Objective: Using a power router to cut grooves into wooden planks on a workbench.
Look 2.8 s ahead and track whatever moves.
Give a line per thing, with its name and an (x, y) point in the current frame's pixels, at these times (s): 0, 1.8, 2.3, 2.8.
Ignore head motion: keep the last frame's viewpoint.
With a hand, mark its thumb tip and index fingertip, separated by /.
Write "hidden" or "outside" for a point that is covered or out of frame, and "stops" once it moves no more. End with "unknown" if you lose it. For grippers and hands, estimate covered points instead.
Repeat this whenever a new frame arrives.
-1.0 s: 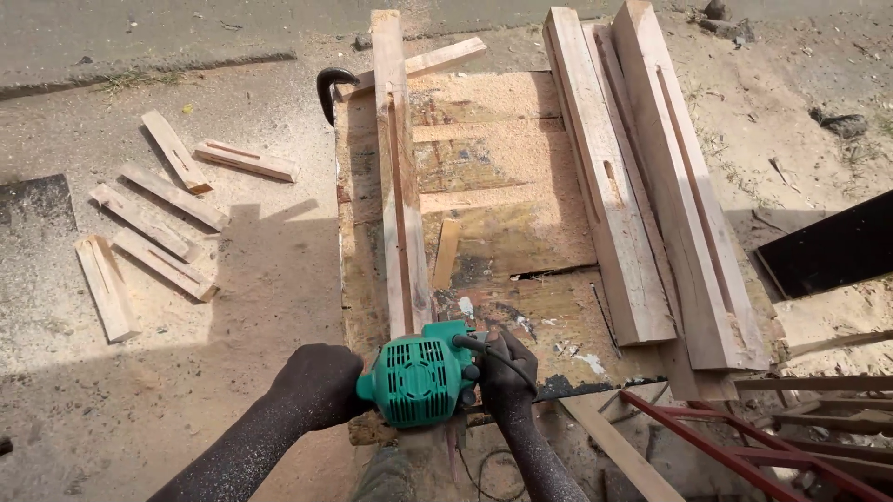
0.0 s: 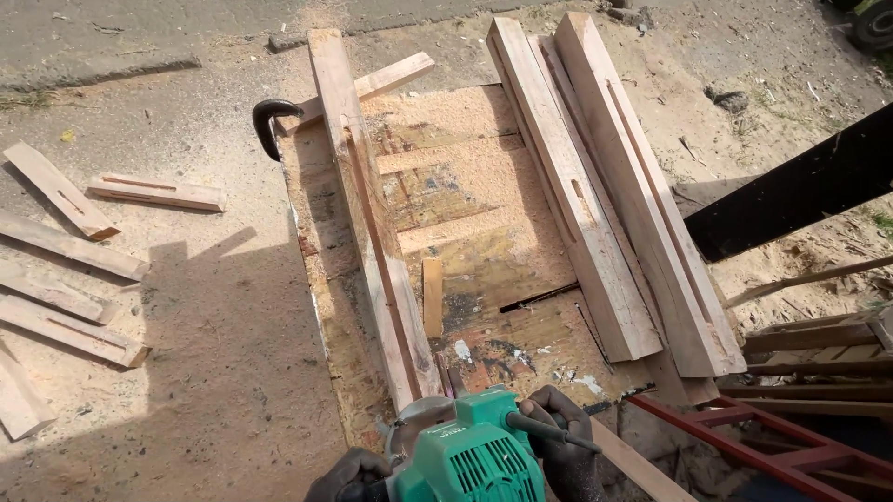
green power router: (472, 457) hidden hidden (577, 382)
long grooved wooden plank: (377, 244) (363, 272) (388, 275) (387, 301)
left hand: (386, 486)/(390, 468) (403, 322)/(380, 321) (453, 286)/(374, 265) (440, 315)/(370, 298)

